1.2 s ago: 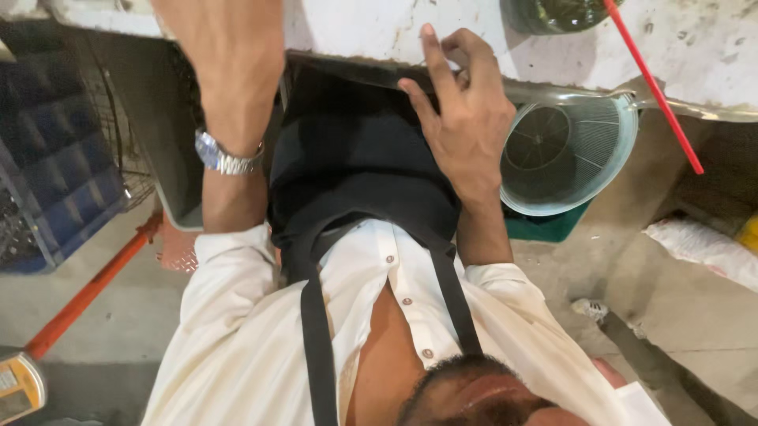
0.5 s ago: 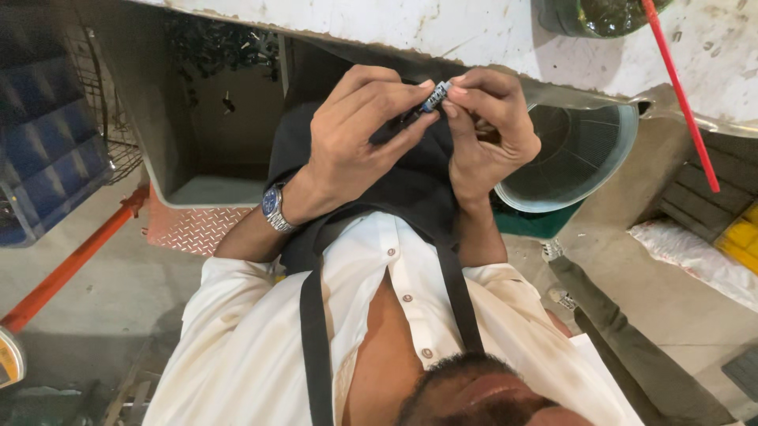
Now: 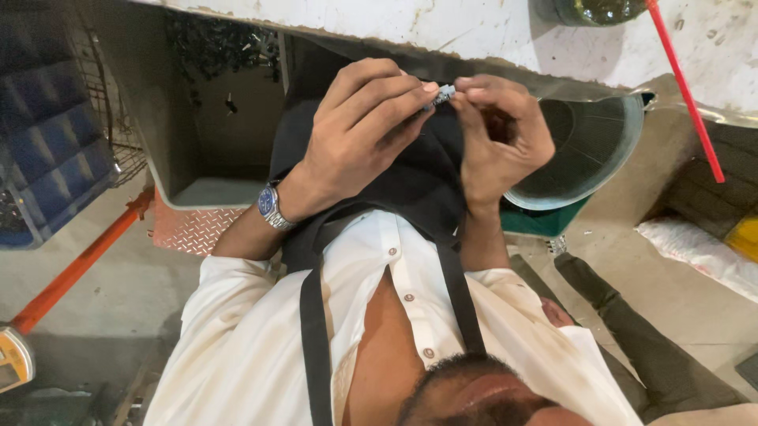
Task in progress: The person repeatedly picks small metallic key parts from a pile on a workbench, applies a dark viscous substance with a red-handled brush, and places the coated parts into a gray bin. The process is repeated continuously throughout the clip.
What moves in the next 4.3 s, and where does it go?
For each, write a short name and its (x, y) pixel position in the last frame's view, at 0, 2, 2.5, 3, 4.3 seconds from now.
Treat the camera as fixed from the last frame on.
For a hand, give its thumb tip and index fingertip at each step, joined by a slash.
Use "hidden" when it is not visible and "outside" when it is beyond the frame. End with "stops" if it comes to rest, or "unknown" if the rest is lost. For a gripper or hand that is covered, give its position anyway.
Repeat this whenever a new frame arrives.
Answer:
red-handled brush: (678, 69) (678, 69) (678, 69) (678, 69) outside
right hand: (467, 92)/(487, 91) (430, 16)/(442, 2) (440, 39)/(446, 32) (442, 52)/(451, 42) (732, 49)/(750, 22)

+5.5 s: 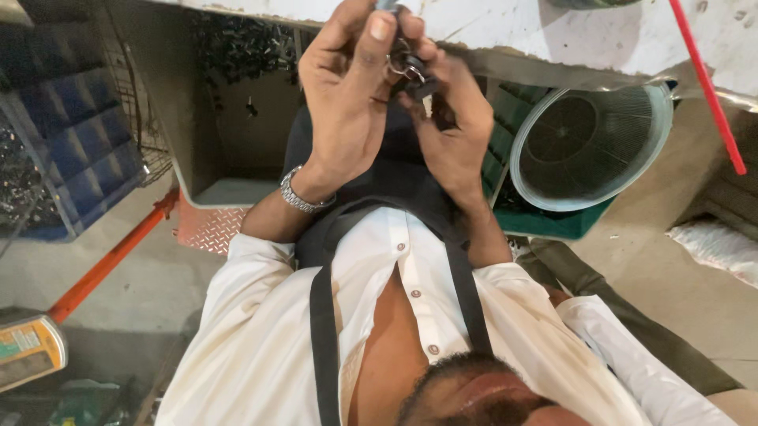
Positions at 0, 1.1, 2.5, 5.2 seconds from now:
lock cylinder with keys: (400, 50) (449, 71) (442, 79) hidden
left hand: (375, 36)/(387, 5) (432, 84)/(429, 57) (434, 93)/(426, 62) outside
right hand: (414, 100)/(430, 62) (452, 66)/(455, 68) (470, 76)/(494, 69) (456, 52)/(464, 37)

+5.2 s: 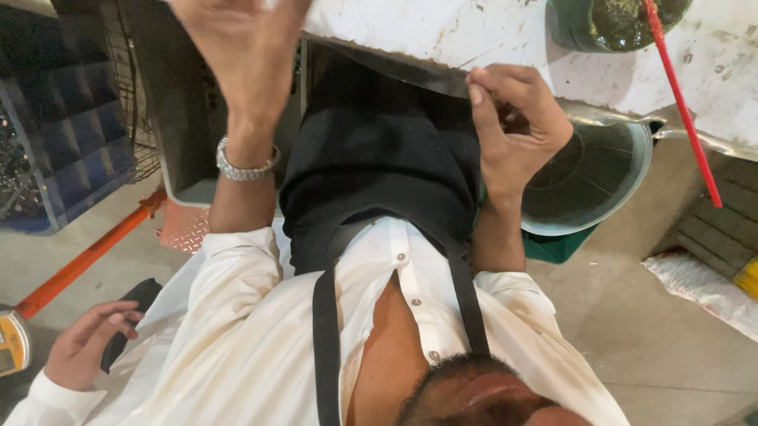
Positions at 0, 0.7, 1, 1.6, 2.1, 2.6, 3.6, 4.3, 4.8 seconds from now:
red-handled brush: (678, 95) (678, 95) (678, 95) (678, 125) (564, 139) (551, 125) (688, 88) stops
lock cylinder with keys: hidden (443, 112) (445, 115) (447, 104) (439, 98) (389, 82) hidden hidden hidden
lock cylinder with keys: hidden hidden hidden hidden hidden hidden hidden (387, 7) outside
left hand: outside (421, 118)/(443, 114) (431, 127)/(447, 113) (436, 118)/(435, 89) (430, 112)/(428, 86) (381, 95)/(375, 69) unknown
right hand: (472, 83)/(482, 72) (455, 111)/(472, 108) (452, 117)/(475, 112) (673, 136)/(684, 107) (599, 167)/(592, 149) (592, 148)/(585, 131) (456, 84)/(473, 59) (472, 23)/(478, 9) outside

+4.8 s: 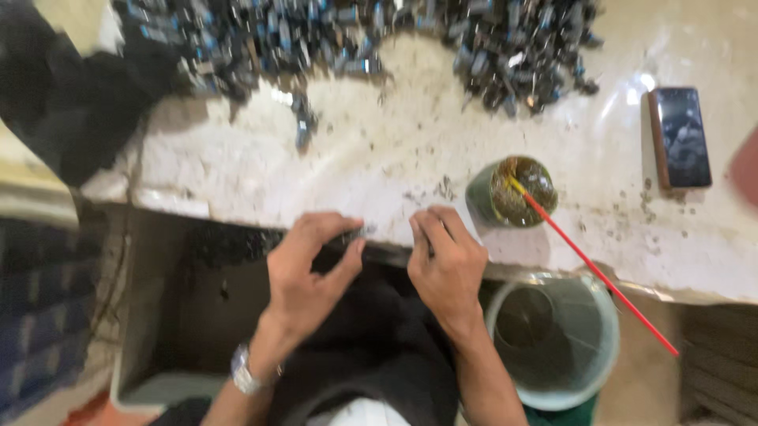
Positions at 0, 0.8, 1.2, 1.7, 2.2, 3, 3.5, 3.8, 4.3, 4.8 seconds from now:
red-handled brush: (590, 263) (590, 263) (590, 263) (634, 292) (525, 286) (601, 254) stops
lock cylinder with keys: (359, 234) (397, 259) (408, 263) (398, 259) (395, 255) hidden hidden hidden hidden hidden
lock cylinder with keys: (303, 118) (303, 118) (303, 118) (303, 118) (303, 118) (303, 118) (287, 117) (292, 159) (399, 240) (420, 254)
left hand: (358, 240)/(351, 222) (394, 275)/(391, 249) (401, 278)/(398, 253) (402, 270)/(399, 241) (400, 264)/(394, 237) (238, 181)/(237, 179) (288, 129)/(275, 120) (299, 161)/(290, 146) (396, 254)/(395, 220) (408, 269)/(410, 244)
right hand: (417, 221)/(418, 217) (409, 262)/(420, 256) (448, 258)/(459, 254) (625, 283)/(620, 274) (536, 289)/(533, 281) (520, 233)/(521, 230) (410, 224)/(419, 201) (424, 218)/(425, 204) (422, 250)/(430, 242) (424, 267)/(436, 261)

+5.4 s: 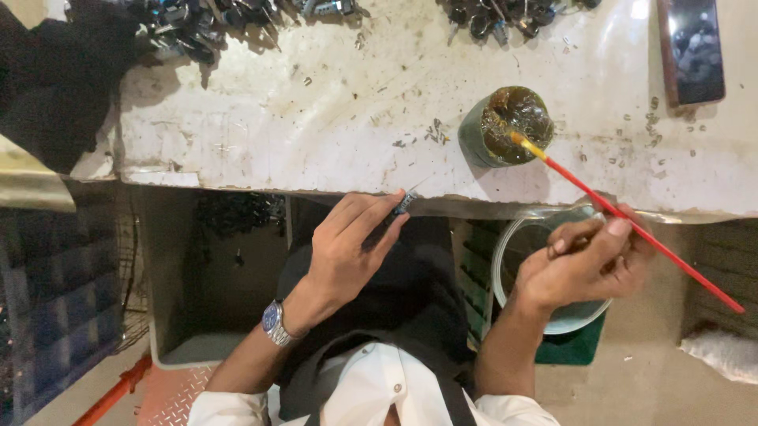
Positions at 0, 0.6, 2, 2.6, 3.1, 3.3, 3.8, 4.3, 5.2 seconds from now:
red-handled brush: (625, 220) (551, 224) (596, 172) (596, 172) (596, 172) (597, 170) (518, 217) (603, 197) (599, 158)
lock cylinder with keys: hidden hidden (302, 63) (409, 203) (412, 213) (398, 207) (395, 192) (326, 204) hidden
lock cylinder with keys: hidden hidden hidden (263, 57) (263, 57) (263, 57) (263, 57) (263, 57) (281, 129)
left hand: (401, 217)/(399, 190) (402, 220)/(394, 192) (314, 79)/(284, 38) (407, 212)/(398, 191) (408, 222)/(402, 201) (402, 216)/(392, 194) (398, 205)/(389, 179) (335, 209)/(320, 188) (287, 145)/(271, 114)
right hand: (622, 220)/(621, 214) (547, 228)/(546, 223) (413, 213)/(411, 202) (428, 202)/(434, 196) (448, 202)/(464, 193) (573, 179)/(584, 164) (542, 222)/(534, 215) (606, 207)/(604, 200) (390, 155)/(396, 121)

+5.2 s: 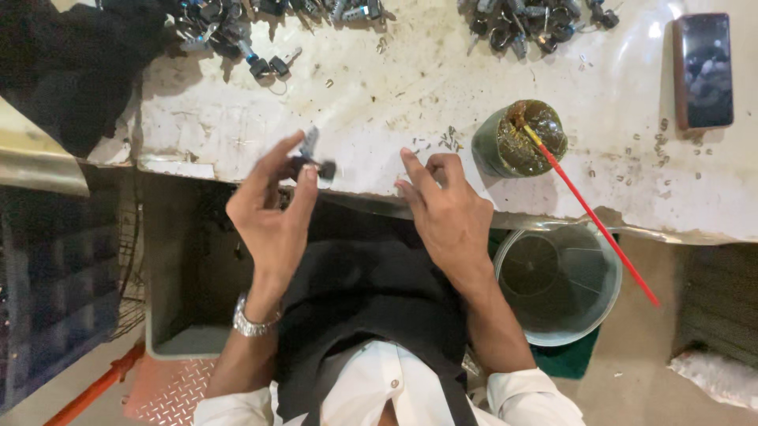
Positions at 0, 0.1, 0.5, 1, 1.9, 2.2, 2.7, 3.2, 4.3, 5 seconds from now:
red-handled brush: (589, 211) (589, 211) (589, 211) (589, 211) (589, 211) (645, 231) (565, 233) (607, 192) (607, 192) (640, 210)
lock cylinder with keys: (308, 157) (337, 176) (384, 188) (386, 187) (418, 218) (415, 211) (412, 207) hidden hidden hidden
lock cylinder with keys: (258, 65) (258, 65) (258, 65) (258, 65) (258, 65) (258, 65) (258, 65) (258, 65) (417, 213) (411, 202)
left hand: (311, 171)/(299, 143) (334, 191)/(329, 159) (377, 203)/(376, 177) (388, 204)/(380, 174) (413, 232)/(413, 209) (410, 224)/(409, 200) (401, 221)/(398, 194) (263, 137)/(277, 110) (418, 227)/(409, 199) (406, 217)/(402, 187)
right hand: (403, 183)/(411, 155) (420, 178)/(426, 162) (430, 180)/(431, 172) (440, 172)/(445, 169) (484, 207)/(498, 201) (639, 221)/(632, 214) (581, 245)/(573, 236) (543, 192)/(544, 192) (431, 211)/(441, 202) (633, 201)/(629, 195)

